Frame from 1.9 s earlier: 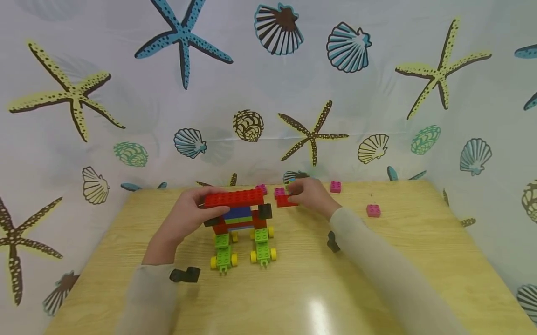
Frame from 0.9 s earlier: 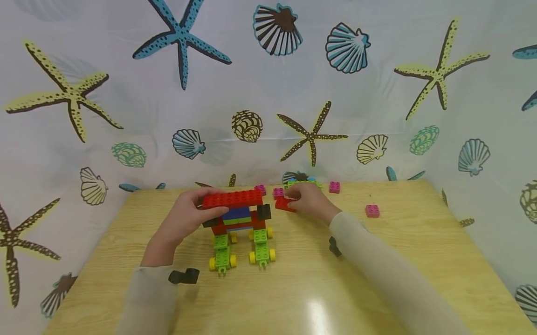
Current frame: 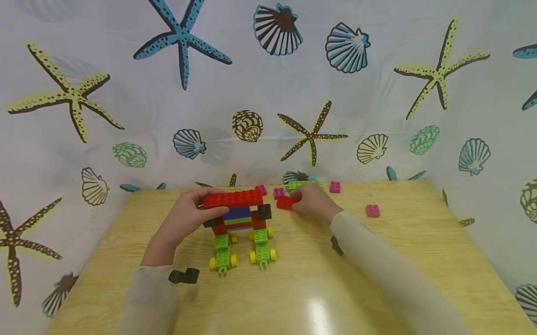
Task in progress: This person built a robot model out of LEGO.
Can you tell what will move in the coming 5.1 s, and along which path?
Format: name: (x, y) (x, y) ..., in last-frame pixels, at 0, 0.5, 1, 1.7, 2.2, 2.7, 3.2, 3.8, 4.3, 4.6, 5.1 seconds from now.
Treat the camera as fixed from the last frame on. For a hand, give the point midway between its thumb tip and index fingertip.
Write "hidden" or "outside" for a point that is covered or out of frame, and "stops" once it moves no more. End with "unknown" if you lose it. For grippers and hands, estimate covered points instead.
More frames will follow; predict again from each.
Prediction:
red rectangular LEGO brick: (288, 203) (288, 190) (287, 182) (275, 178) (257, 183) (246, 192) (245, 196) stops
right hand: (275, 199) (276, 188) (275, 182) (264, 178) (249, 182) (240, 188) (238, 193) (238, 194) (238, 194) (238, 196) (232, 194)

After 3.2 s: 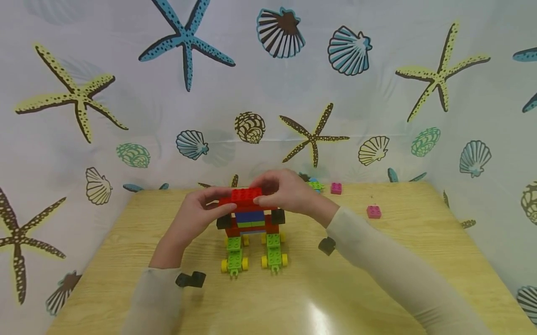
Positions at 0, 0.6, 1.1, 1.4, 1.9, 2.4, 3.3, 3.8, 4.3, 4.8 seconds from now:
multicolored LEGO robot model with wheels: (251, 228) (251, 229) (251, 229) (251, 229) (251, 229) (252, 229) (270, 231) (300, 232) (316, 233) (329, 234)
red rectangular LEGO brick: (247, 196) (246, 198) (247, 198) (247, 197) (246, 198) (242, 198) (261, 199) (294, 198) (312, 199) (326, 201)
left hand: (225, 194) (227, 197) (228, 198) (227, 198) (221, 198) (215, 201) (229, 203) (259, 204) (261, 200) (250, 182)
right hand: (241, 193) (240, 194) (241, 195) (240, 196) (235, 195) (219, 199) (238, 204) (266, 204) (281, 203) (294, 203)

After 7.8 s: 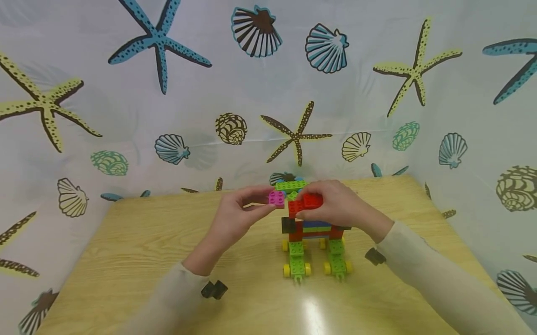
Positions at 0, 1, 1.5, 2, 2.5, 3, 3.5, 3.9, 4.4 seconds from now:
pink square LEGO brick: (276, 199) (289, 202) (289, 202) (289, 203) (289, 205) stops
left hand: (260, 195) (272, 201) (271, 202) (272, 201) (262, 192) (252, 188) (250, 185) (254, 189) (254, 192)

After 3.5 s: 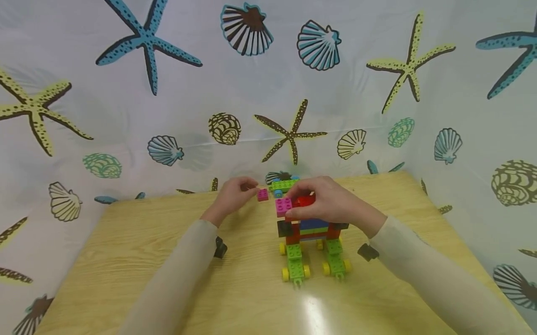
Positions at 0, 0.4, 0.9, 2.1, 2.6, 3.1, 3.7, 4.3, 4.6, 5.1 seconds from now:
pink square LEGO brick: (263, 195) (263, 195) (263, 194) (261, 194) (259, 196) (271, 198) (275, 202) stops
left hand: (246, 185) (250, 189) (250, 192) (249, 191) (248, 193) (257, 196) (260, 200) (260, 202) (261, 201) (270, 201)
right hand: (271, 204) (271, 204) (271, 205) (271, 205) (270, 206) (271, 206) (270, 206) (271, 207) (270, 207) (283, 202)

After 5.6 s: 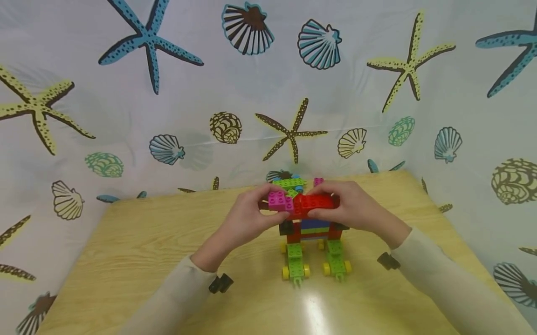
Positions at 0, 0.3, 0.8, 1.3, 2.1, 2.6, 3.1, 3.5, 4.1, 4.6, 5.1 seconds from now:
multicolored LEGO robot model with wheels: (314, 234) (309, 234) (309, 236) (309, 235) (288, 234) (278, 236) (274, 236) stops
red rectangular LEGO brick: (315, 202) (311, 202) (310, 204) (310, 201) (299, 202) (288, 203) stops
pink square LEGO brick: (277, 201) (271, 202) (270, 202) (259, 202) (243, 203) (232, 204) stops
pink square LEGO brick: hidden hidden hidden hidden hidden hidden (356, 205) (356, 205) (357, 204) (353, 200) (330, 195)
left hand: (272, 202) (267, 202) (268, 201) (302, 192) (292, 203) (282, 205) stops
right hand: (291, 203) (300, 200) (304, 203) (312, 204) (292, 203) (295, 197) (318, 189) (330, 192) (331, 199) (327, 199) (305, 193)

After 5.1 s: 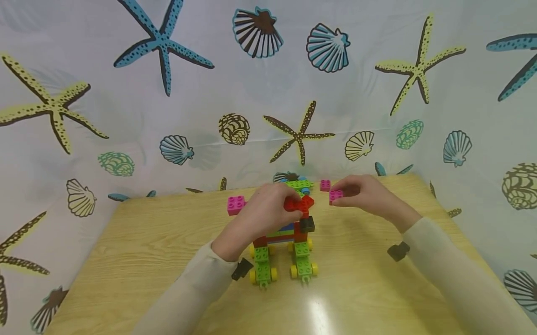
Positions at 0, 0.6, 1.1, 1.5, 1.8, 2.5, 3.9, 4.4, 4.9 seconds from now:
pink square LEGO brick: (336, 196) (313, 197) (309, 199) stops
right hand: (312, 194) (292, 196) (288, 198) (287, 198) (287, 199) (288, 197) (306, 181) (306, 185) (309, 186)

